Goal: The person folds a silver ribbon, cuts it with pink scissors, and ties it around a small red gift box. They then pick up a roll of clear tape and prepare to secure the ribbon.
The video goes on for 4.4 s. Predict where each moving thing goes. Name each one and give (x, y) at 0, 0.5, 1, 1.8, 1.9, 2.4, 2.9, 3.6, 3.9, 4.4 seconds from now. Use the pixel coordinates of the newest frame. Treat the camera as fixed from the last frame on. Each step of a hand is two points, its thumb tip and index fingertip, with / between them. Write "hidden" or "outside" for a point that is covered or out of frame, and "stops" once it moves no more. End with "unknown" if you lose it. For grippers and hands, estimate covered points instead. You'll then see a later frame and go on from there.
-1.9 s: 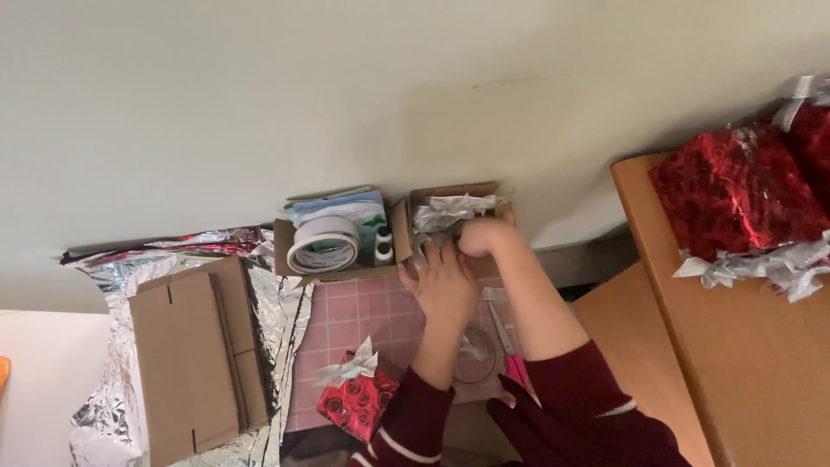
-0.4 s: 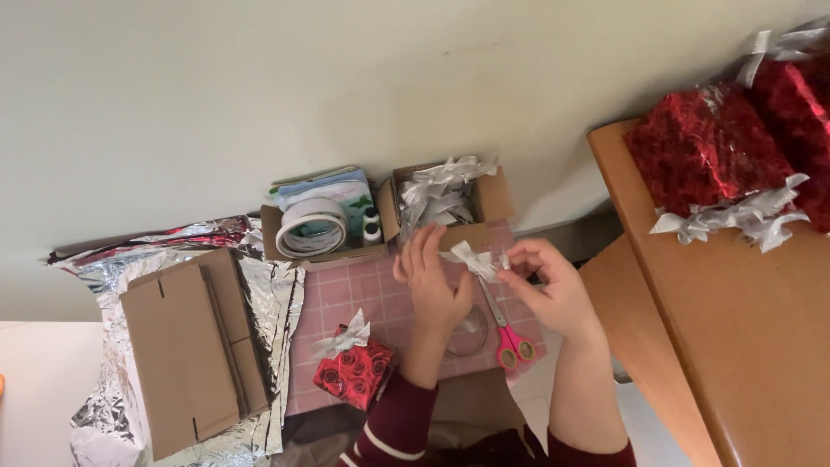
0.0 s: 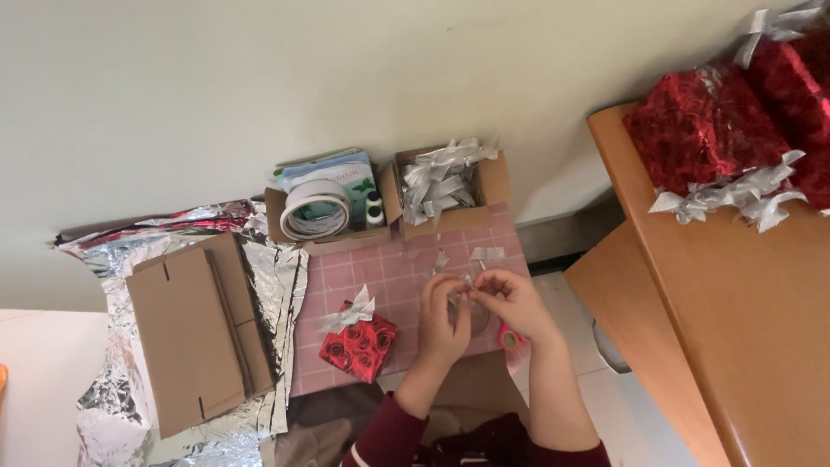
silver ribbon: (467, 284) (469, 302) (479, 368) (408, 456) (410, 456) (416, 453) (422, 460) (412, 461) (410, 463) outside
left hand: (465, 295)/(464, 282) (465, 310)/(443, 283) (477, 375)/(473, 365) (403, 465)/outside (403, 463)/outside (411, 466)/(408, 463) outside/(416, 466) outside outside outside
right hand: (468, 297)/(471, 287) (481, 312)/(487, 294) (490, 373)/(502, 363) outside outside (422, 463)/outside outside outside outside outside

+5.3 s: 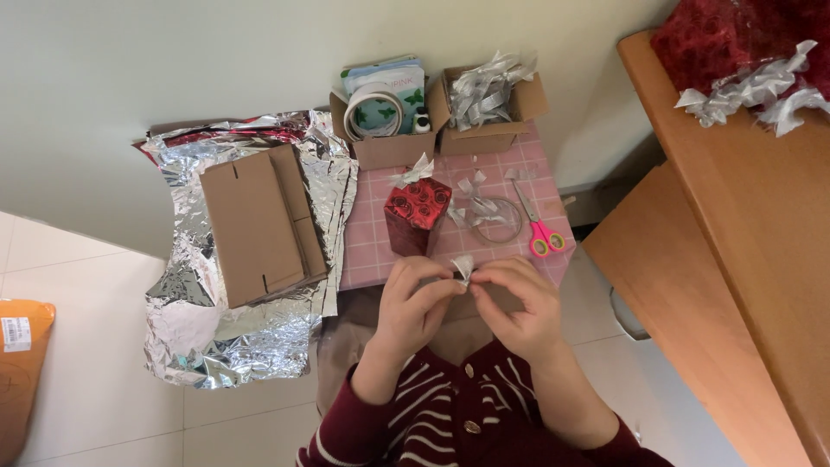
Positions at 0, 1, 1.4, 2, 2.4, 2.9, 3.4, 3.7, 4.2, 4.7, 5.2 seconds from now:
silver ribbon: (464, 272) (479, 278) (479, 283) (469, 279) (472, 281) (469, 276) (485, 272) (481, 285) (468, 293) (470, 274) (473, 281)
left hand: (456, 284)/(463, 287) (472, 292)/(480, 289) (473, 292)/(474, 291) (456, 287)/(464, 286) (458, 287)/(463, 288) (455, 284)/(457, 284) (472, 300)/(464, 274) (472, 291)/(471, 284) (466, 306)/(461, 304) (474, 295)/(464, 289) (477, 291)/(466, 269)
right hand: (469, 286)/(470, 280) (482, 291)/(484, 293) (485, 288)/(485, 290) (469, 288)/(473, 286) (482, 286)/(483, 287) (471, 289)/(469, 280) (486, 282)/(493, 273) (477, 285)/(491, 266) (486, 272)/(501, 264) (472, 279)/(469, 262) (480, 273)/(478, 254)

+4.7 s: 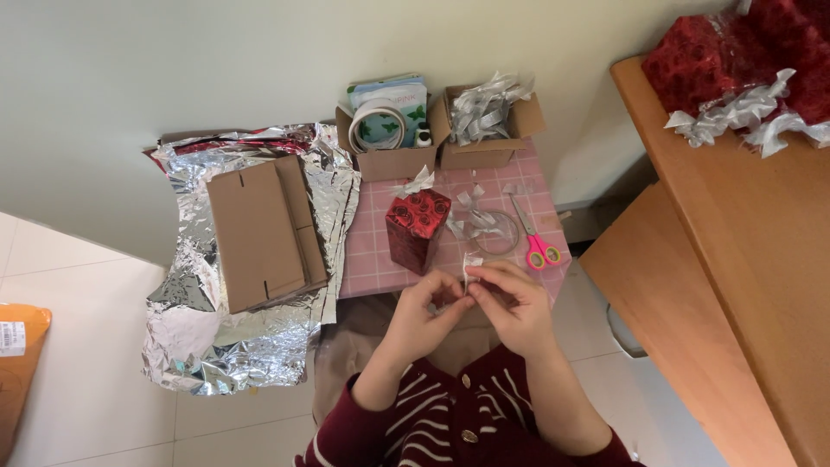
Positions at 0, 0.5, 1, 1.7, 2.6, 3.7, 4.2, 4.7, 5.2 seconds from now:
silver ribbon: (467, 282) (470, 288) (460, 285) (463, 285) (460, 284) (447, 285) (456, 289) (457, 299) (454, 308)
left hand: (471, 302)/(461, 296) (474, 298)/(464, 277) (454, 286)/(439, 271) (460, 292)/(466, 281) (458, 292)/(460, 268) (441, 271)/(444, 283) (453, 281)/(450, 293) (452, 284)/(446, 316) (451, 287)/(440, 320)
right hand: (469, 287)/(467, 270) (477, 281)/(475, 263) (469, 293)/(480, 288) (460, 295)/(464, 266) (460, 297)/(462, 259) (467, 283)/(473, 243) (463, 276)/(460, 299) (470, 281)/(463, 308) (466, 284)/(462, 311)

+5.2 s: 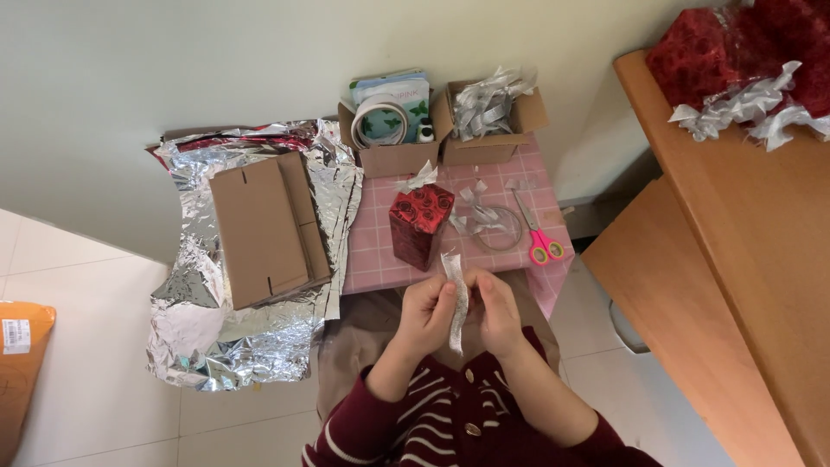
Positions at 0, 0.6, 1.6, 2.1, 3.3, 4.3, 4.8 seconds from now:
silver ribbon: (459, 301) (463, 305) (464, 305) (458, 278) (459, 273) (474, 286) (470, 284)
left hand: (457, 280)/(445, 313) (453, 280)/(443, 311) (457, 278)/(449, 310) (454, 280)/(448, 305) (462, 281)/(451, 305) (469, 285)/(462, 308) (465, 280)/(462, 284)
right hand: (471, 277)/(467, 304) (471, 278)/(466, 310) (469, 274)/(462, 304) (465, 282)/(462, 307) (471, 275)/(464, 308) (489, 279)/(486, 318) (476, 280)/(460, 284)

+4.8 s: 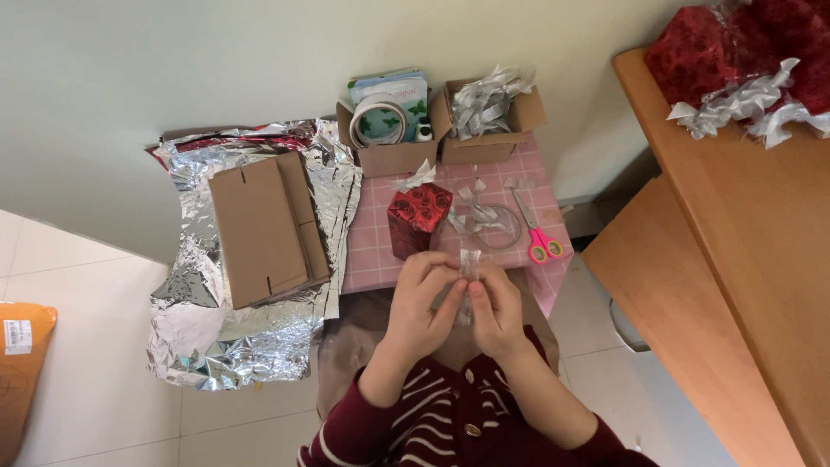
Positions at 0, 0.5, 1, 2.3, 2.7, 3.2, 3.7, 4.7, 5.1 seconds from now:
silver ribbon: (468, 283) (472, 301) (467, 321) (473, 285) (457, 287) (470, 278) (472, 280) (473, 294) (470, 291)
left hand: (463, 279)/(460, 283) (464, 290)/(460, 303) (474, 307)/(461, 316) (468, 287)/(453, 273) (452, 276)/(444, 269) (465, 285)/(458, 283) (460, 282)/(460, 277) (468, 292)/(452, 277) (467, 291)/(460, 282)
right hand: (474, 279)/(458, 283) (479, 284)/(463, 305) (465, 292)/(474, 282) (477, 286)/(487, 280) (461, 313)/(462, 294) (476, 280)/(476, 278) (475, 293)/(493, 272) (471, 301)/(482, 296) (475, 300)/(464, 298)

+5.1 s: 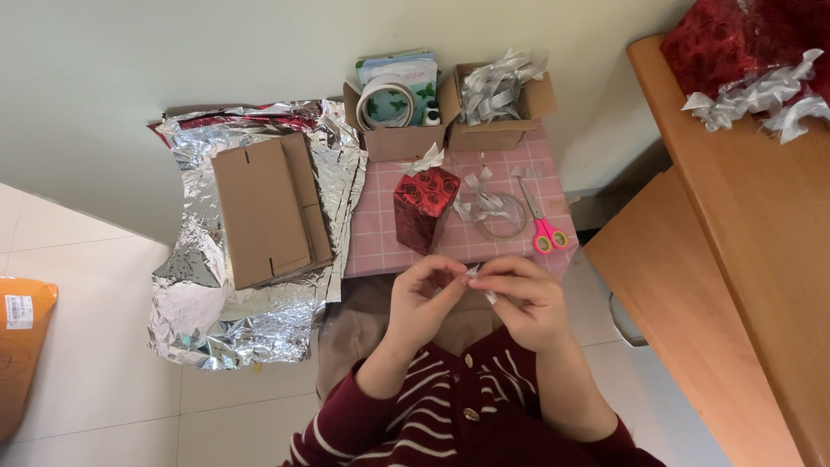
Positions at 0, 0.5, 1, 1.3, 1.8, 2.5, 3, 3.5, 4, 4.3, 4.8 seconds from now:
left hand: (474, 278)/(466, 269) (471, 280)/(470, 268) (482, 298)/(480, 275) (481, 291)/(481, 275) (474, 277)/(476, 271) (476, 278)/(477, 271) (473, 276)/(480, 267) (469, 276)/(476, 267) (470, 277)/(474, 269) (473, 279)/(474, 272) (464, 276)/(467, 268)
right hand: (482, 287)/(471, 284) (485, 283)/(462, 279) (490, 278)/(471, 272) (484, 282)/(486, 259) (484, 282)/(486, 285) (483, 293)/(479, 286) (479, 277)/(480, 268) (478, 273)/(476, 267) (478, 280)/(476, 268) (478, 280)/(478, 269) (469, 275)/(470, 270)

